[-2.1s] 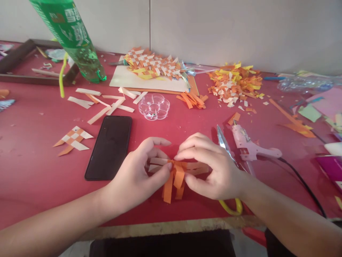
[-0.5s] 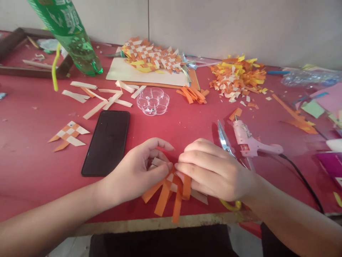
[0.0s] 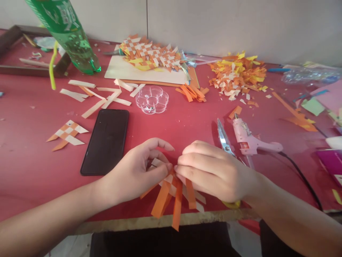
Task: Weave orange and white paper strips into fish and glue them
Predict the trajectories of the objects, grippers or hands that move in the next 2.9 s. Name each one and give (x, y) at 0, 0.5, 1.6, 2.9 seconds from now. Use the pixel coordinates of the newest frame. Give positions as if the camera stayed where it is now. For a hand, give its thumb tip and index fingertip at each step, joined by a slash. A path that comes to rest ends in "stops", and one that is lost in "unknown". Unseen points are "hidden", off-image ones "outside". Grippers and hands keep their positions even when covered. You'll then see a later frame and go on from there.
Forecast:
woven orange and white paper strips: (172, 184) (173, 182) (180, 174) (171, 151)
left hand: (171, 167)/(171, 152) (173, 164)/(172, 152) (176, 172)/(176, 158) (165, 143)/(162, 147)
right hand: (186, 168)/(183, 179) (182, 173)/(180, 171) (183, 165)/(182, 167) (184, 156)/(205, 120)

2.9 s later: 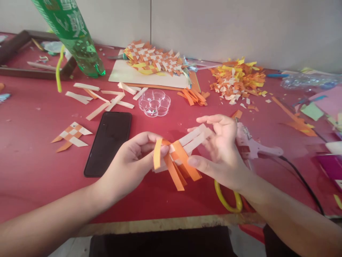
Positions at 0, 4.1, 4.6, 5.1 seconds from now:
woven orange and white paper strips: (174, 153) (170, 140) (169, 139) (168, 136)
pink hot glue gun: (251, 145) (220, 166) (218, 167) (216, 168)
left hand: (168, 146)/(165, 150) (162, 141)/(163, 133) (161, 138)/(161, 132) (159, 137)/(159, 131)
right hand: (187, 158)/(207, 124) (216, 162)/(218, 170) unknown

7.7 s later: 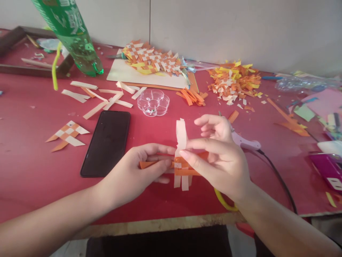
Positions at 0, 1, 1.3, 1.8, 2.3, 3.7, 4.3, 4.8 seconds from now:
woven orange and white paper strips: (181, 161) (178, 160) (177, 159) (176, 159) (176, 159) (173, 157) (176, 152) (176, 157)
left hand: (174, 159)/(179, 155) (170, 151)/(174, 147) (170, 151)/(173, 146) (170, 152)/(175, 143) (168, 151)/(174, 145) (175, 164)/(167, 130) (177, 160)/(176, 154) (179, 161)/(177, 168)
right hand: (185, 150)/(182, 150) (185, 162)/(176, 164) (186, 156)/(176, 159) (184, 159)/(175, 160) (183, 163)/(174, 160) (196, 171)/(177, 163) (188, 151)/(186, 151) (183, 154)/(182, 156)

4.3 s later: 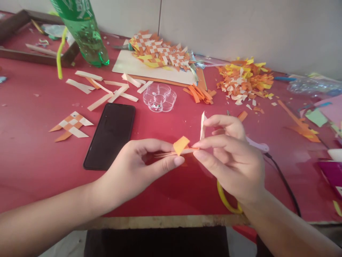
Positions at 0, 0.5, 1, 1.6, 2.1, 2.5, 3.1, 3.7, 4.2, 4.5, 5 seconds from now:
woven orange and white paper strips: (183, 150) (183, 155) (183, 160) (184, 156) (168, 136) (170, 135) (172, 142) (173, 143) (173, 142) (186, 178) (185, 174)
pink hot glue gun: (247, 141) (247, 141) (247, 141) (247, 141) (247, 141) (240, 149) (227, 164) (229, 164) (203, 137) (204, 134) (204, 134)
left hand: (184, 158)/(183, 151) (186, 159)/(184, 167) (186, 158)/(184, 166) (182, 153)/(184, 156) (162, 128)/(169, 129) (164, 131)/(169, 131) (169, 140)/(173, 134) (170, 141)/(173, 137) (165, 133)/(171, 135) (190, 167)/(198, 169) (186, 160)/(196, 160)
right hand: (196, 149)/(194, 150) (190, 152)/(189, 155) (190, 152)/(190, 156) (195, 148)/(194, 154) (247, 151)/(249, 126) unknown

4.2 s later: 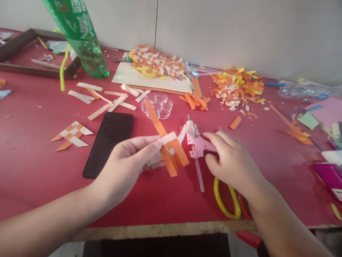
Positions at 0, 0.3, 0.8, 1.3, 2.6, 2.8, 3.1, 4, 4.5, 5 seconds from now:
woven orange and white paper strips: (169, 149) (183, 185) (182, 180) (180, 180) (184, 165) (184, 164) (184, 166) (184, 170) (179, 178) (184, 181)
left hand: (162, 141)/(167, 143) (186, 174)/(194, 176) (182, 166)/(192, 166) (182, 165)/(189, 168) (178, 160)/(176, 170) (177, 158)/(173, 170) (182, 165)/(181, 167) (182, 167)/(177, 168) (182, 167)/(183, 165) (181, 184)/(183, 176)
right hand: (213, 150)/(204, 135) (205, 163)/(195, 152) (196, 184)/(187, 185) (192, 189)/(185, 185) (201, 166)/(212, 156) (201, 164)/(214, 157) (199, 167)/(210, 157) (196, 170)/(197, 161) (195, 174)/(190, 177) (195, 169)/(194, 169)

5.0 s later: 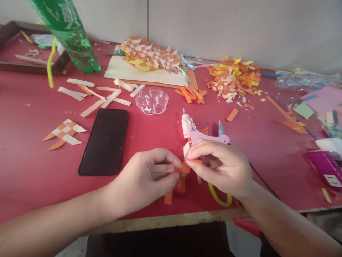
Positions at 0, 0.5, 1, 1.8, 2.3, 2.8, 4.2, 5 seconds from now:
woven orange and white paper strips: (180, 173) (182, 176) (176, 170) (176, 168) (179, 152) (178, 151) (180, 149) (185, 160)
left hand: (178, 177)/(180, 169) (186, 181)/(179, 171) (183, 166)/(173, 161) (180, 164)/(178, 162) (171, 148)/(158, 150) (178, 155)/(172, 155) (179, 157)/(180, 155) (184, 168)/(188, 166)
right hand: (192, 161)/(190, 162) (187, 162)/(197, 157) (184, 165)/(189, 167) (184, 163)/(185, 158) (196, 157)/(212, 132) (199, 146)/(209, 144) (198, 154)/(197, 144) (186, 170)/(186, 174)

